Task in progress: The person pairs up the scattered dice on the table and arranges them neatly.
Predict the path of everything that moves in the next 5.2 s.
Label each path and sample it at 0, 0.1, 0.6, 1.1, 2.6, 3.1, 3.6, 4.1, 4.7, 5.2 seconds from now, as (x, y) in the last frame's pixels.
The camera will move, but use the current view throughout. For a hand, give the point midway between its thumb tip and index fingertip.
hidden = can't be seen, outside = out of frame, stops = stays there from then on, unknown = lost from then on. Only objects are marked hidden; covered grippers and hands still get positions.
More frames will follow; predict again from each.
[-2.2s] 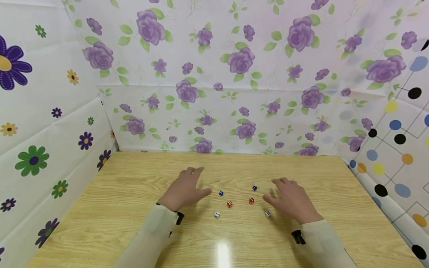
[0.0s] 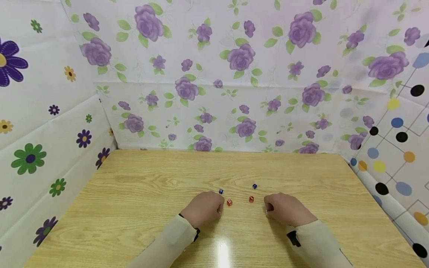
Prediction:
white die: hidden hidden hidden (222, 219) (224, 224) (226, 225) (228, 228) (228, 230) stops
white die: (265, 211) (265, 210) (263, 216) (262, 218) (255, 227) (255, 228) (254, 231) (252, 232) stops
left hand: (213, 207) (213, 207) (214, 209) (219, 218) (219, 221) (222, 223) (220, 225) (223, 226) (225, 229) (226, 229)
right hand: (264, 211) (265, 211) (261, 217) (259, 217) (254, 224) (255, 223) (254, 226) (253, 227) stops

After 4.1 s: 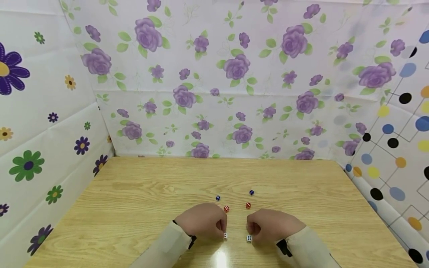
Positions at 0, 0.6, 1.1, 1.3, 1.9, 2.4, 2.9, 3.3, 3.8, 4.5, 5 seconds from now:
white die: (225, 236) (227, 237) (228, 237) (228, 237) (228, 238) (229, 238) (229, 238) (231, 240) (232, 242) (232, 243) (232, 245)
white die: (249, 238) (248, 239) (248, 238) (247, 239) (248, 239) (246, 240) (245, 241) (244, 242) (242, 242) (241, 243) (240, 245)
left hand: (220, 232) (222, 235) (223, 235) (223, 236) (223, 235) (223, 236) (224, 237) (226, 238) (227, 240) (227, 242) (227, 245)
right hand: (250, 233) (249, 235) (248, 235) (248, 234) (247, 234) (245, 237) (245, 236) (244, 238) (243, 238) (240, 240) (240, 242)

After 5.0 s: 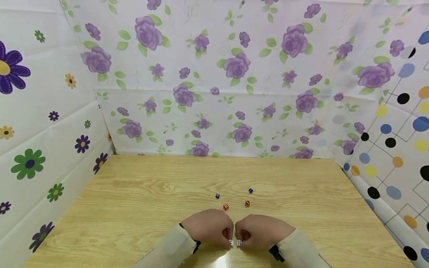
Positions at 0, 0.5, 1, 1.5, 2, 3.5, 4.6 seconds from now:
left hand: (226, 242) (226, 243) (228, 243) (227, 243) (222, 210) stops
right hand: (239, 239) (238, 241) (237, 242) (237, 242) (246, 216) (245, 203) (243, 208)

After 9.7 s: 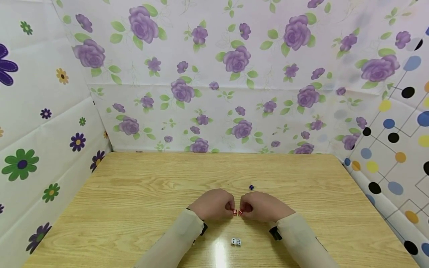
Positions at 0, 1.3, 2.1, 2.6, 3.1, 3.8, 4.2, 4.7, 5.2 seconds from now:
right hand: (239, 211) (239, 211) (239, 212) (239, 211) (238, 211) (246, 195) (248, 186) (247, 191) (248, 192)

